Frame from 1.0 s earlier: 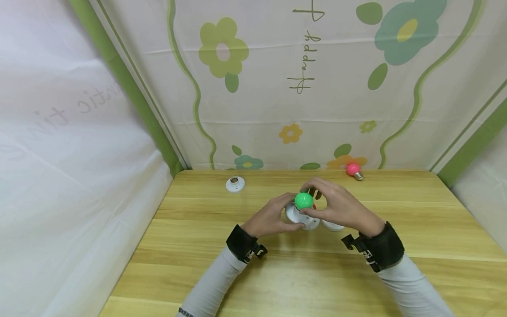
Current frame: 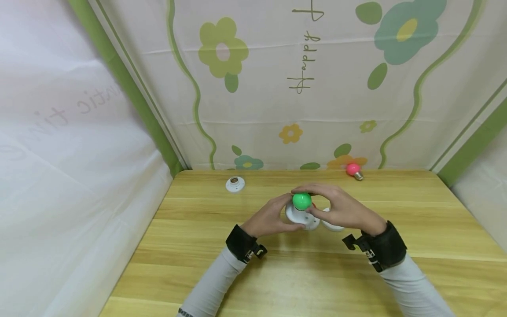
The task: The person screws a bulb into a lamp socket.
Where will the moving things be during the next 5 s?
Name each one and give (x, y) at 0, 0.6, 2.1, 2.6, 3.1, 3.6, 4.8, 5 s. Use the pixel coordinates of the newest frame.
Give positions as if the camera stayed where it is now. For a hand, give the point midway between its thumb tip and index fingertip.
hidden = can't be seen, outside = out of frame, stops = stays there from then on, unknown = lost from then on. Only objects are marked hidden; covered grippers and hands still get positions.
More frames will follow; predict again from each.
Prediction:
white round lamp socket: (298, 214) (297, 210) (298, 213) (297, 209) (297, 206) (294, 204) (293, 210) (293, 212)
left hand: (306, 214) (306, 211) (306, 213) (305, 210) (307, 206) (302, 202) (297, 198) (296, 200)

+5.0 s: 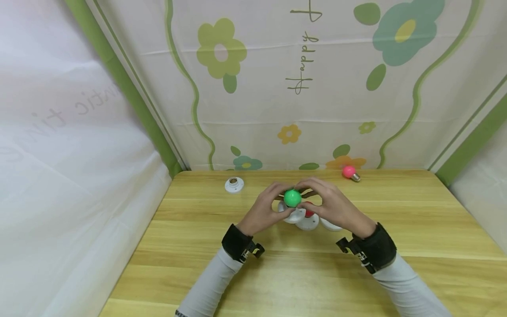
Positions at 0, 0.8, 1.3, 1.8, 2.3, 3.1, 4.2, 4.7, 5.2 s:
green light bulb: (292, 198) (281, 204) (280, 208) stops
white round lamp socket: (292, 213) (285, 217) (282, 221) stops
left hand: (294, 201) (285, 207) (284, 211) (284, 211) (286, 211) (274, 194) (241, 179) (239, 180) (236, 182)
right hand: (299, 199) (303, 194) (303, 196) (303, 197) (303, 199) (314, 190) (337, 179) (344, 178) (346, 175)

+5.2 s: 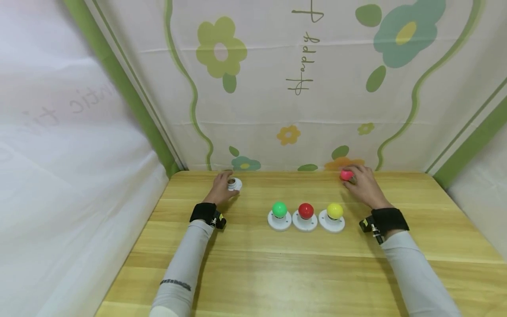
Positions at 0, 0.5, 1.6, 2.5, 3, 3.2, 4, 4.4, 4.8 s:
pink light bulb: (347, 175) (347, 175) (348, 181) (347, 181) (344, 181) (344, 181) (340, 176) (336, 172) (332, 169)
white round lamp socket: (234, 185) (235, 184) (235, 186) (238, 187) (242, 186) (244, 186) (251, 187) (253, 187) (255, 187)
left hand: (234, 182) (236, 183) (236, 188) (241, 188) (245, 187) (247, 187) (254, 190) (255, 189) (259, 189)
right hand: (345, 177) (348, 177) (348, 179) (347, 179) (344, 181) (343, 180) (338, 177) (335, 173) (330, 172)

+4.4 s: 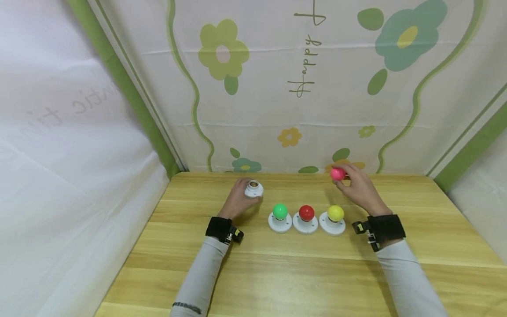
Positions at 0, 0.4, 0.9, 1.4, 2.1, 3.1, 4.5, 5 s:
pink light bulb: (337, 174) (333, 172) (328, 172) (323, 172) (316, 174) (308, 175) (300, 183) (299, 184)
white round lamp socket: (254, 188) (256, 188) (260, 188) (266, 188) (274, 190) (289, 196) (294, 198) (294, 199)
left hand: (256, 191) (259, 191) (263, 189) (269, 190) (278, 192) (294, 198) (304, 197) (304, 197)
right hand: (336, 175) (331, 174) (326, 174) (320, 174) (312, 177) (305, 177) (298, 186) (298, 187)

